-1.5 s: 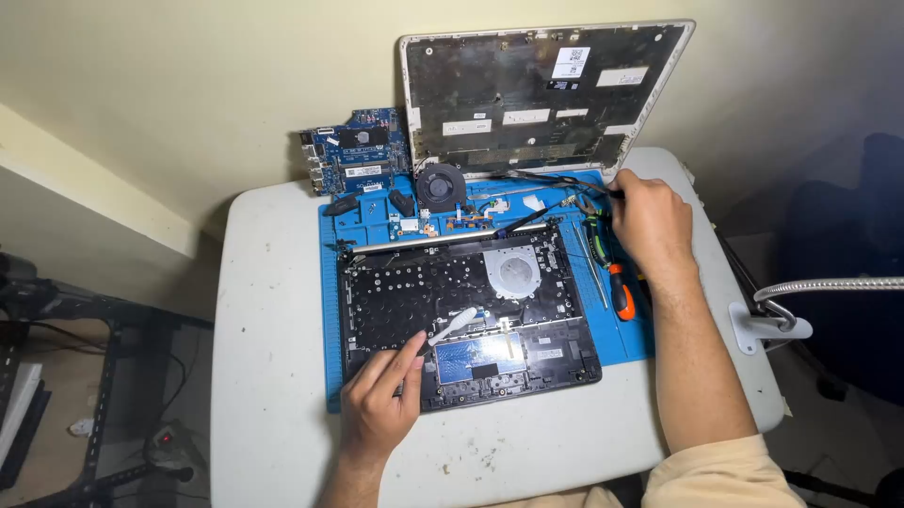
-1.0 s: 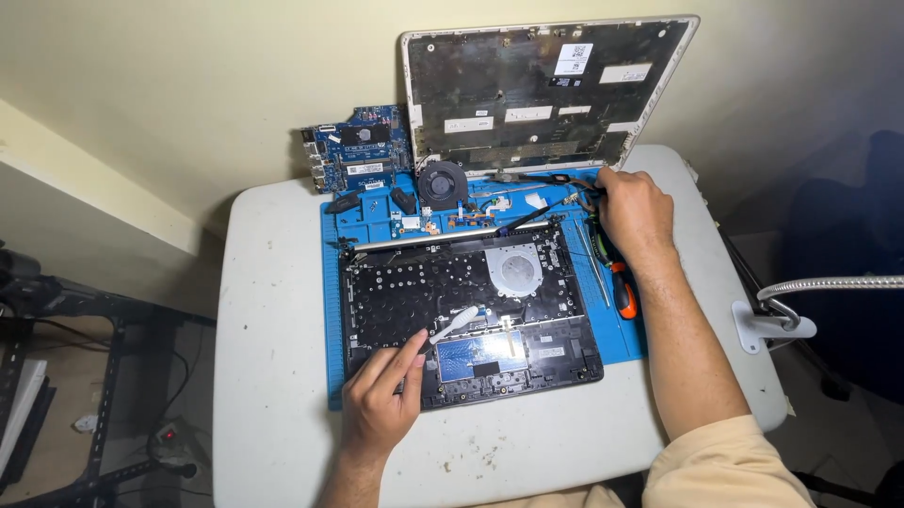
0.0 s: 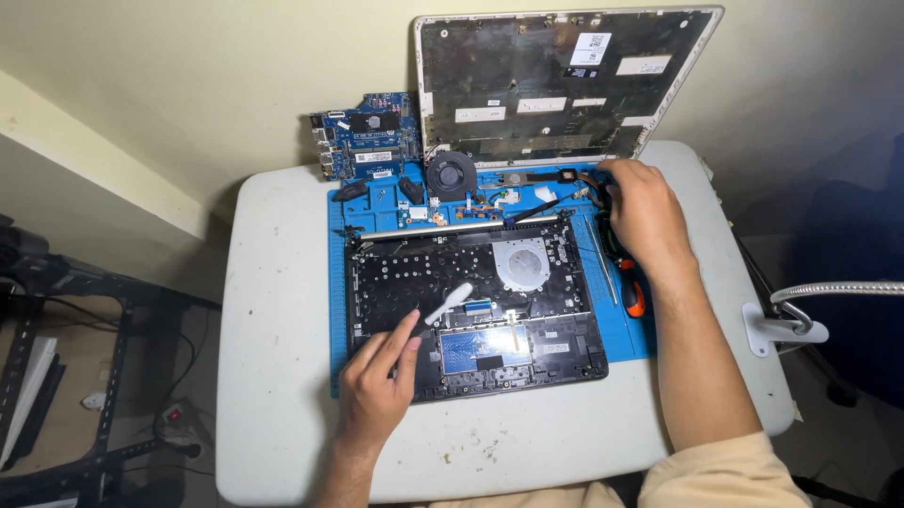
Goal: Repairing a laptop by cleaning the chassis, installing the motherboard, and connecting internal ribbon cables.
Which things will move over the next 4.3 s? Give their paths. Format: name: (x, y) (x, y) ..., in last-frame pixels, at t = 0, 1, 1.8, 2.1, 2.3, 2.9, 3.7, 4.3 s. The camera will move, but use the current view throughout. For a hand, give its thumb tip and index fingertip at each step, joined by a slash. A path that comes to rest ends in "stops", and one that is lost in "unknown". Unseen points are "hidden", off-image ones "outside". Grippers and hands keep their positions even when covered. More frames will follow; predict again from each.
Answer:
black and white toothbrush: (417, 329) (446, 344) (497, 344) (474, 292) (494, 283) (508, 249) (536, 332) (488, 315)
left hand: (416, 341)/(415, 312) (447, 349)/(465, 343) (489, 351)/(505, 351) (471, 307)/(486, 301) (491, 292)/(503, 291) (505, 262)/(517, 264) (531, 337)/(544, 343) (467, 329)/(496, 308)
right hand: (622, 193)/(602, 166) (566, 273)/(558, 255) (573, 254)/(577, 250) (600, 241)/(587, 251) (606, 238)/(593, 249) (614, 234)/(596, 245) (612, 235)/(594, 247) (607, 236)/(590, 247)

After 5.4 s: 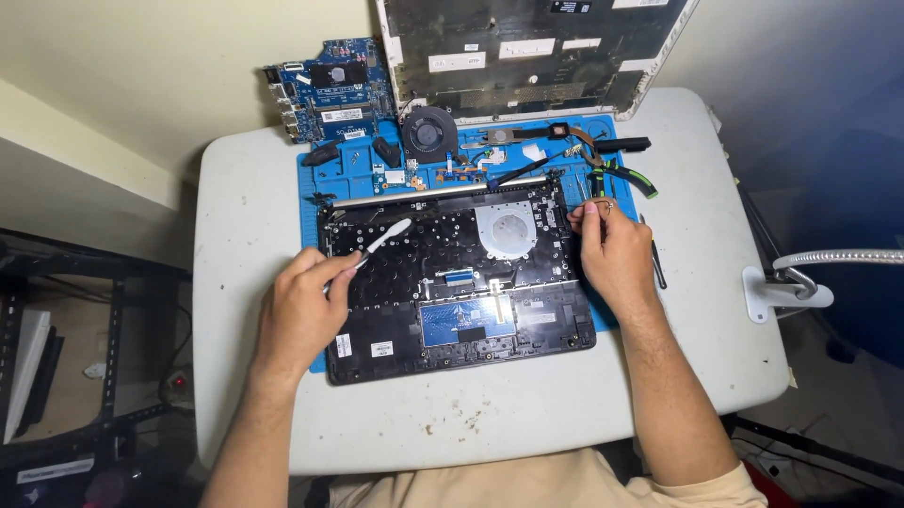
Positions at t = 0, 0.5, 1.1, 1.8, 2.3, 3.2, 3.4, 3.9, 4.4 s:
black and white toothbrush: (356, 261) (407, 312) (337, 279) (291, 270) (304, 286) (251, 256) (270, 280) (287, 336) (290, 310)
left hand: (346, 274)/(360, 258) (396, 316)/(410, 311) (325, 288)/(342, 283) (285, 281)/(299, 270) (295, 293)/(310, 281) (244, 273)/(258, 258) (259, 295)/(277, 283) (272, 346)/(286, 335) (282, 329)/(290, 302)
right hand: (591, 204)/(576, 218) (591, 205)/(575, 219) (592, 206)/(575, 220) (588, 208)/(575, 222) (578, 215)/(564, 228) (544, 242)/(550, 225) stops

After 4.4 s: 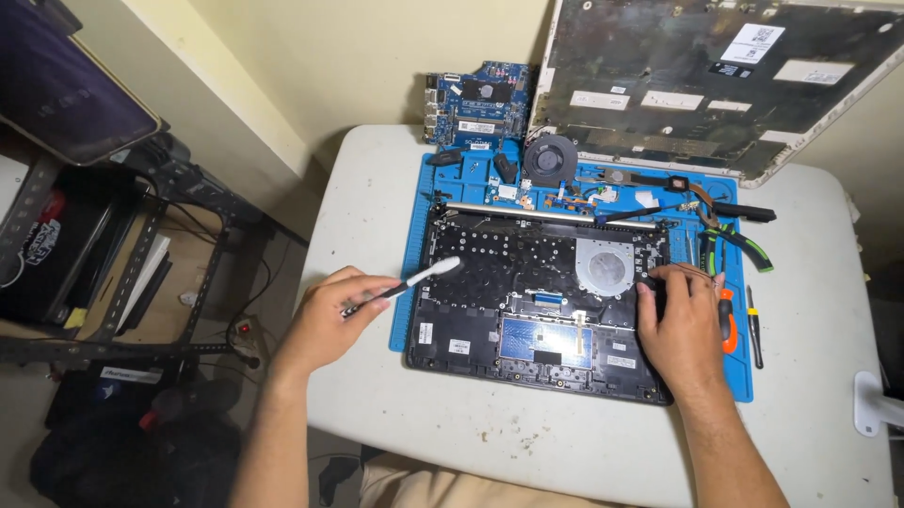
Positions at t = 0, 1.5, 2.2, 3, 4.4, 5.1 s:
black and white toothbrush: (395, 289) (415, 249) stops
blue laptop motherboard: (479, 107) (479, 107) (480, 107) (426, 104) (530, 253) (522, 251)
left hand: (385, 304)/(398, 282) (421, 259)/(413, 242) (436, 90)/(427, 79) (344, 101)/(355, 95) (444, 225)/(450, 218) (440, 226)/(437, 209)
right hand: (640, 288)/(654, 278) (642, 289)/(654, 278) (640, 290)/(653, 275) (639, 289)/(654, 275) (640, 301)/(642, 284) (627, 299)/(625, 286)

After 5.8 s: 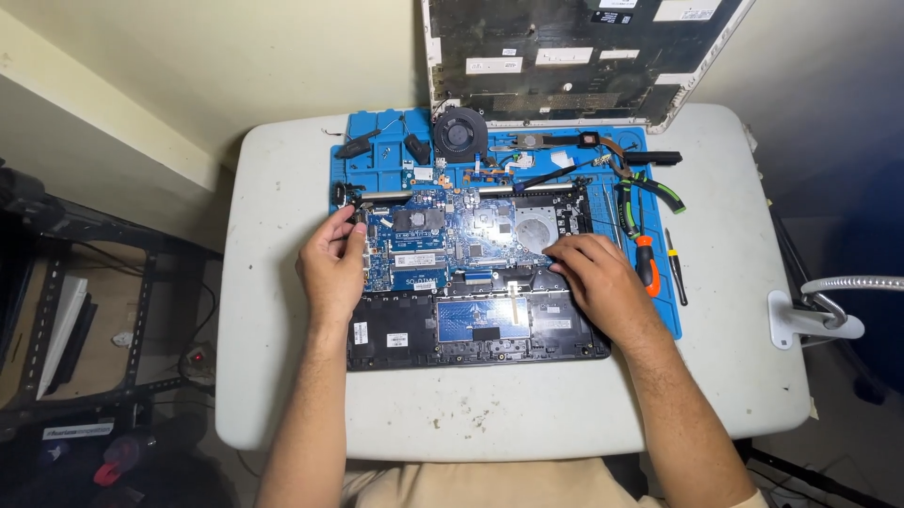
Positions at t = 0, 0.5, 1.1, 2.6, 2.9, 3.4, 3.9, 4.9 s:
blue laptop motherboard: (445, 238) (438, 236) (415, 220) (414, 250) (459, 298) (417, 304) (408, 250) (449, 225)
left hand: (359, 230)/(348, 209) (346, 229)/(347, 209) (319, 236)/(326, 210) (374, 259)/(351, 219) (418, 277)/(427, 234) (379, 278)/(388, 246) (366, 256)/(332, 212) (364, 274)/(382, 258)
right hand: (551, 266)/(547, 253) (557, 262)/(554, 251) (549, 272)/(543, 264) (453, 439)/(472, 366) (584, 247)/(575, 215) (537, 318)/(501, 308) (521, 352)/(482, 330) (566, 284)/(551, 269)

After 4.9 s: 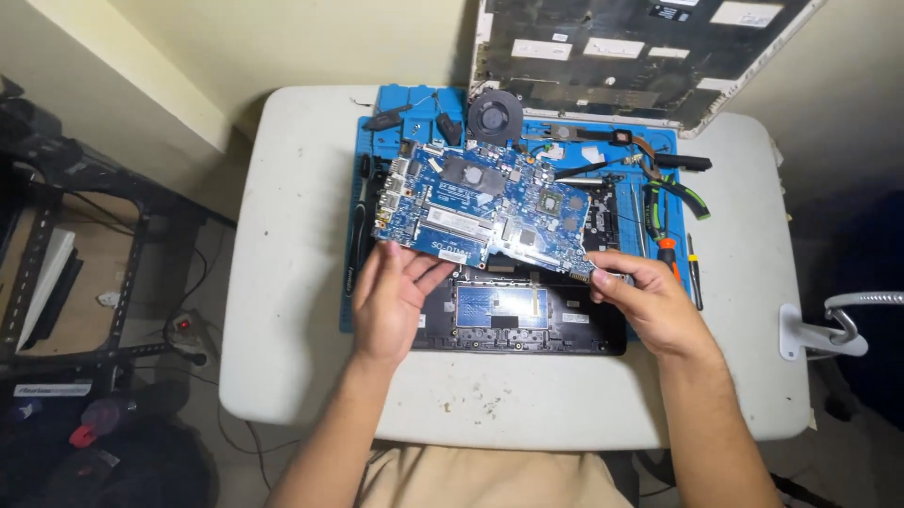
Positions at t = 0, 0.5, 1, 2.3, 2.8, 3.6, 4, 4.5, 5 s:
blue laptop motherboard: (483, 207) (485, 238) (463, 231) (452, 223) stops
left hand: (390, 249)/(410, 235) (417, 291)/(384, 245) (404, 278)/(374, 243) (392, 270)/(363, 234) (391, 278)/(364, 242) (393, 270)/(366, 244) (390, 264)/(368, 242) (389, 263)/(366, 241) (426, 268)/(422, 246)
right hand: (595, 277)/(581, 261) (592, 287)/(578, 273) (564, 261)/(558, 247) (544, 264)/(541, 247) (544, 269)/(542, 251) (542, 270)/(545, 248) (539, 269)/(542, 248) (541, 265)/(545, 247) (560, 267)/(562, 253)

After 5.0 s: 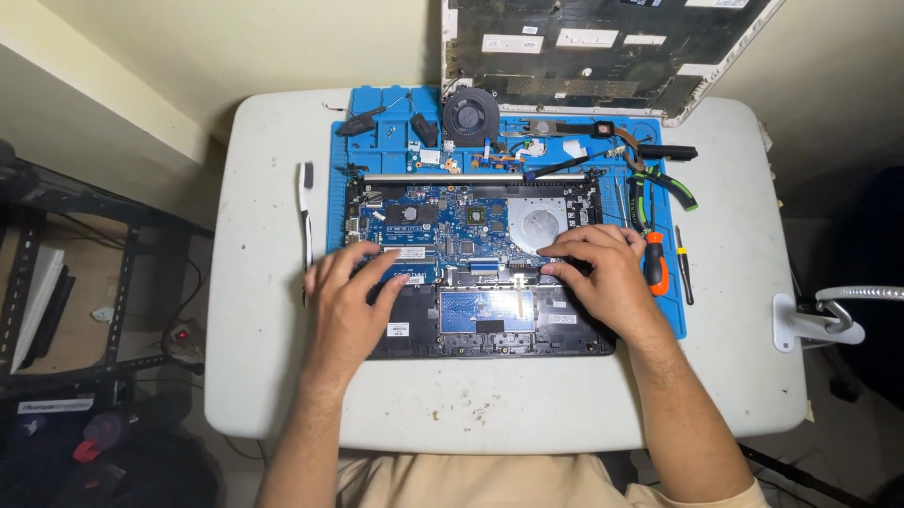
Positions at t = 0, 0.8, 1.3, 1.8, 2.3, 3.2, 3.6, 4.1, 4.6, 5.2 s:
left hand: (404, 277)/(398, 254) (323, 249)/(314, 224) (389, 268)/(380, 239) (409, 279)/(400, 251) (420, 288)/(408, 260) (439, 291)/(428, 258) (440, 287)/(431, 256) (432, 279)/(428, 256) (424, 283)/(422, 267) (426, 283)/(423, 272)
right hand: (543, 268)/(544, 254) (539, 269)/(539, 254) (534, 267)/(534, 251) (535, 265)/(533, 253) (535, 264)/(533, 256) (525, 271)/(524, 259) (524, 270)/(524, 257) (683, 217)/(656, 201) (608, 157)/(597, 150) (606, 157)/(600, 153)

